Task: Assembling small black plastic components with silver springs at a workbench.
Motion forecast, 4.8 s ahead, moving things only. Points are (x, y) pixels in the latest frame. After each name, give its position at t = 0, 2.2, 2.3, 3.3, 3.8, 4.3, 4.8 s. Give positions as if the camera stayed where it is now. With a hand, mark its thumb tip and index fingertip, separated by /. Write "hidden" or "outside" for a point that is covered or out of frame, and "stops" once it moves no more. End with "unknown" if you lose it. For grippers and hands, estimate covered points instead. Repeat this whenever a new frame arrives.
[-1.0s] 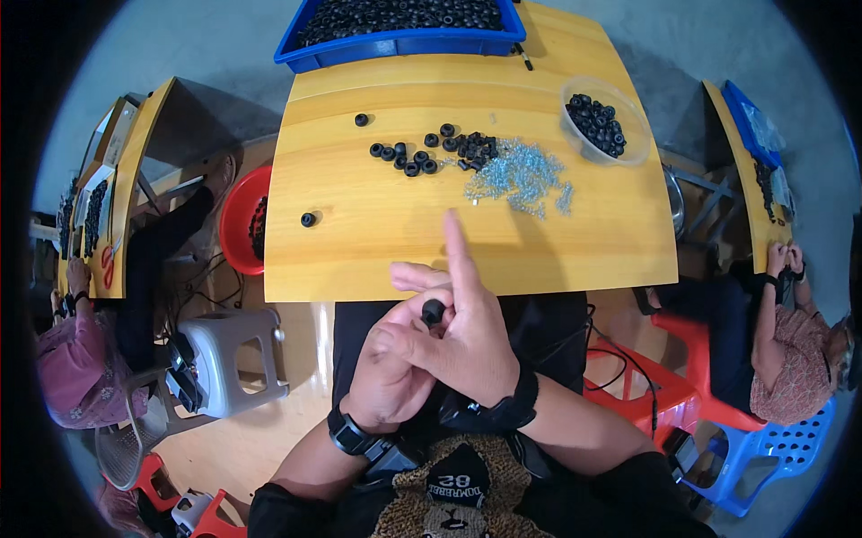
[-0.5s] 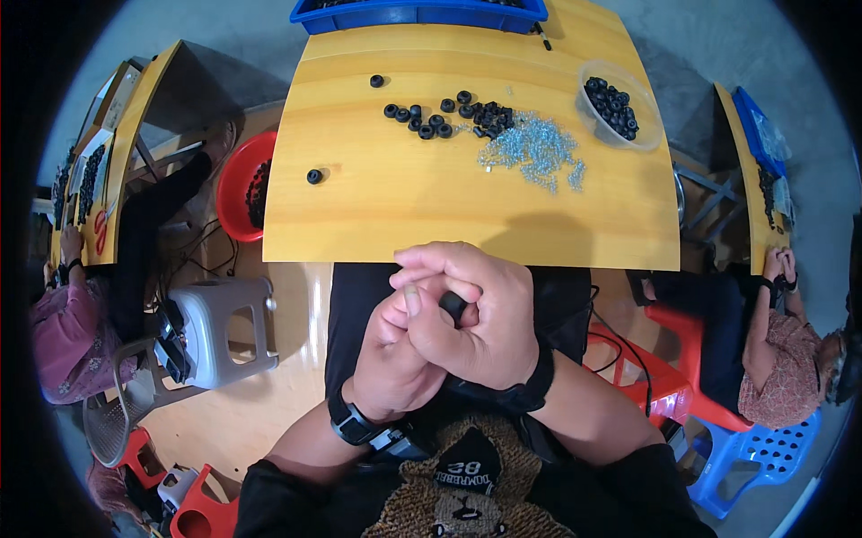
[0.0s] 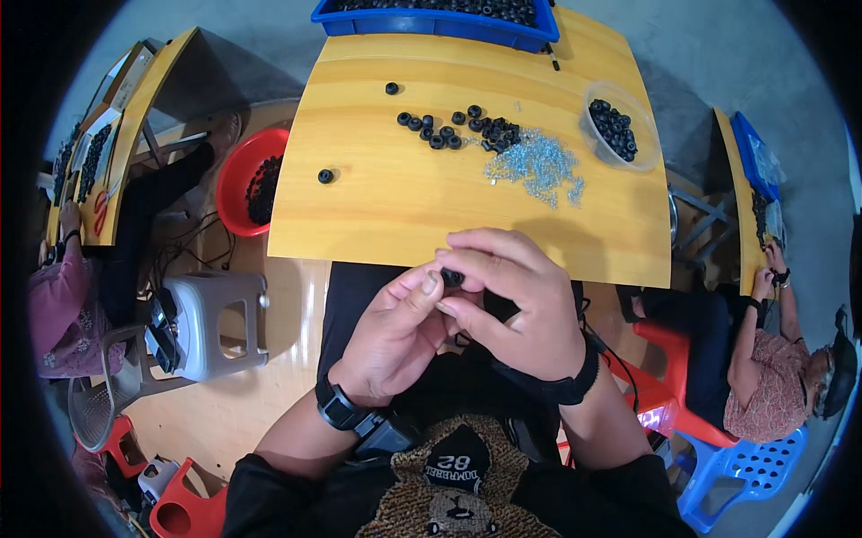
round black plastic cap: (451, 277) (475, 254) (476, 251) hidden hidden hidden hidden
round black plastic cap: (454, 141) (454, 141) (454, 141) (454, 141) (455, 145) (460, 229) (468, 285)
left hand: (425, 279)/(466, 263) (451, 252)/(469, 266) (451, 248)/(470, 262) (372, 207)/(397, 199) (375, 208)/(398, 200) (412, 230)/(434, 229) (450, 281)/(472, 281)
right hand: (451, 305)/(454, 250) (479, 273)/(475, 248) (482, 269)/(478, 244) (469, 175)/(475, 177) (460, 159)/(466, 147) (466, 252)/(471, 231) (474, 305)/(472, 279)

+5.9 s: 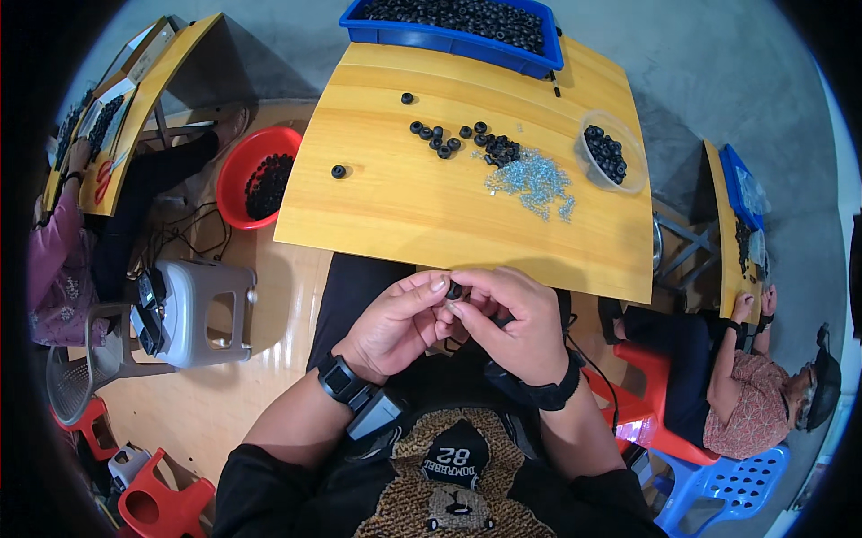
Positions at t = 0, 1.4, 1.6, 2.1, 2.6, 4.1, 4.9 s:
round black plastic cap: (453, 289) (406, 244) (405, 235) (378, 226) (384, 228) (390, 230) (393, 236)
left hand: (432, 282)/(462, 288) (391, 246)/(411, 244) (385, 238)/(405, 233) (355, 225)/(379, 220) (359, 224)/(384, 222) (367, 225)/(391, 225) (369, 231)/(395, 232)
right hand: (459, 310)/(457, 279) (508, 232)/(512, 199) (543, 253)/(551, 218) (552, 267)/(559, 240) (544, 253)/(547, 225) (551, 230)/(552, 225) (548, 225)/(552, 227)

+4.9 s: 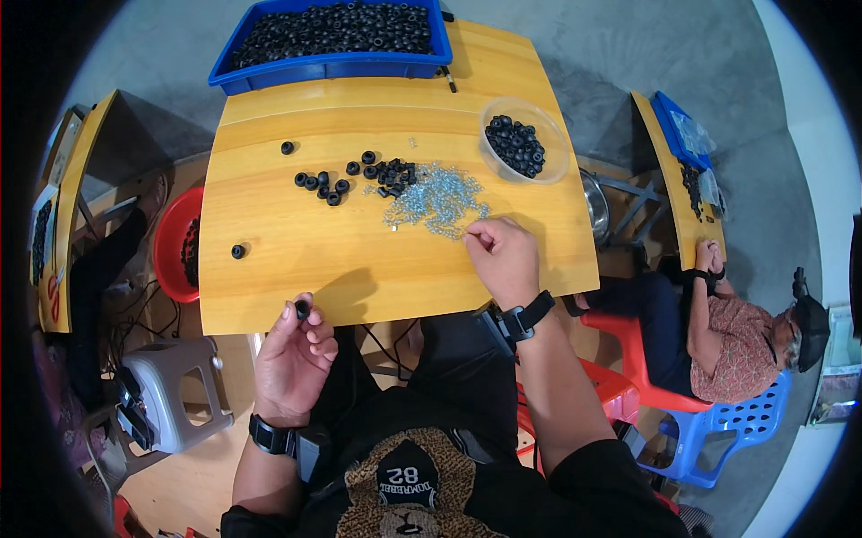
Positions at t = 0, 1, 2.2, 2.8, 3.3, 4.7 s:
round black plastic cap: (302, 308) (396, 344) (394, 354) (386, 345) (311, 336) (324, 287)
small silver spring: (463, 234) (407, 351) (395, 357) (388, 345) (312, 336) (325, 289)
left hand: (281, 307)/(305, 299) (378, 347)/(396, 333) (379, 351)/(397, 341) (365, 341)/(388, 340) (293, 337)/(314, 330) (302, 283)/(327, 281)
right hand: (469, 239)/(473, 240) (419, 359)/(426, 353) (402, 362)/(401, 352) (420, 343)/(418, 335) (495, 276)/(503, 262) (393, 174)/(388, 171)

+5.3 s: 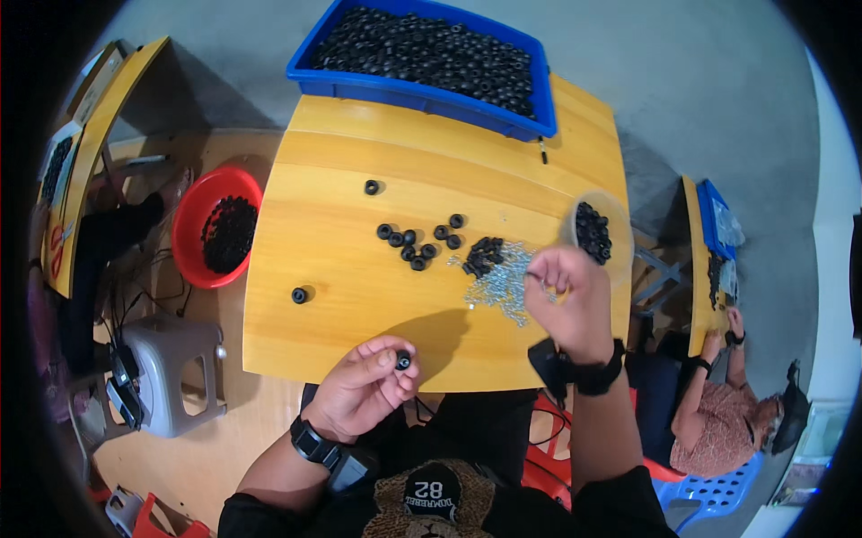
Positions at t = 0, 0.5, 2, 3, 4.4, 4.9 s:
round black plastic cap: (401, 359) (459, 392) (457, 420) (462, 423) (451, 415) (458, 401)
small silver spring: (403, 360) (460, 392) hidden hidden hidden hidden
small black plastic plunger: (531, 274) (487, 375) (472, 432) (470, 437) hidden (468, 408)
left hand: (383, 354)/(407, 352) (443, 389)/(464, 388) (438, 421)/(456, 411) (448, 424)/(461, 411) (443, 418)/(454, 399) (444, 406)/(456, 387)
right hand: (527, 288)/(535, 275) (488, 374)/(483, 358) (478, 440)/(480, 430) (481, 440)/(481, 435) (468, 428)/(463, 418) (471, 420)/(471, 402)

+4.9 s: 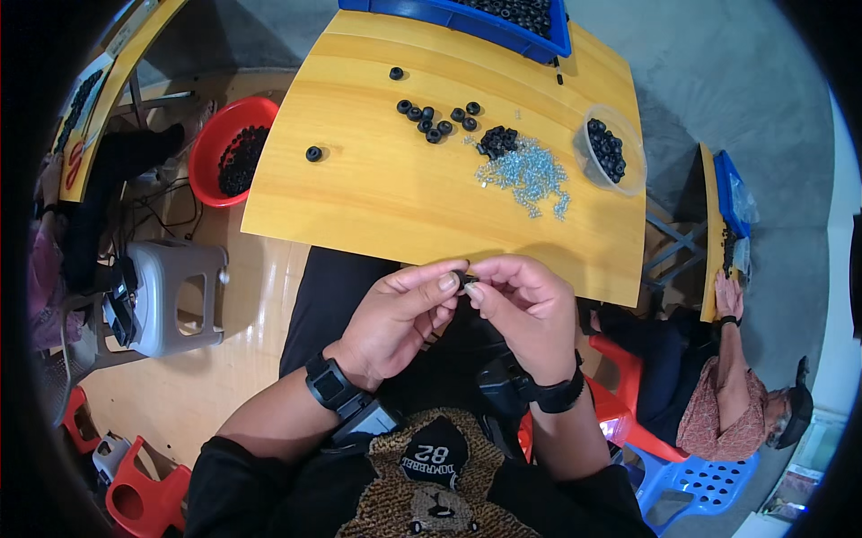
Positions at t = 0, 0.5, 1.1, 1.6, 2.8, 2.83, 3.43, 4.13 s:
round black plastic cap: (459, 281) (456, 281) (454, 282) (452, 292) (454, 306) (455, 307) (457, 330) (450, 326)
small black plastic plunger: (470, 280) (472, 284) (466, 286) (464, 297) (463, 313) (463, 313) hidden hidden
left hand: (444, 282)/(458, 267) (440, 283)/(456, 264) (434, 281)/(452, 267) (435, 293)/(452, 276) (444, 308)/(458, 286) (444, 310)/(458, 286) (446, 330)/(444, 274) (441, 334)/(451, 284)
right hand: (472, 295)/(474, 274) (474, 299)/(478, 283) (469, 297)/(473, 287) (468, 307)/(473, 297) (469, 328)/(475, 315) (469, 329)/(476, 317) (462, 360)/(435, 311) (455, 350)/(437, 305)

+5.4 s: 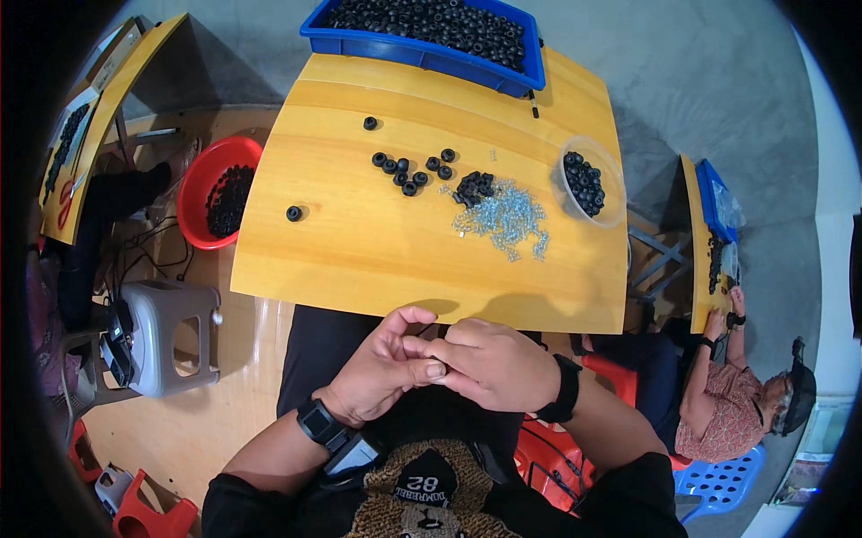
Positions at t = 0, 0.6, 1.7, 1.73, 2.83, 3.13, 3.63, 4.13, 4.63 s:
round black plastic cap: (442, 369) (439, 365) (434, 374) (434, 373) (442, 375) (448, 365) (618, 197) hidden hidden
left hand: (432, 370)/(430, 326) (426, 370)/(429, 327) (423, 372)/(431, 311) (421, 372)/(431, 311) (428, 372)/(444, 330) (431, 356)/(448, 324) (404, 315)/(423, 302) (386, 290)/(403, 278) (357, 279)/(374, 268)
right hand: (441, 386)/(426, 351) (436, 390)/(419, 363) (433, 394)/(415, 366) (431, 393)/(413, 365) (439, 406)/(429, 377) (447, 387)/(440, 357) (628, 210)/(615, 204) (448, 290)/(449, 277) (417, 200)/(420, 194)

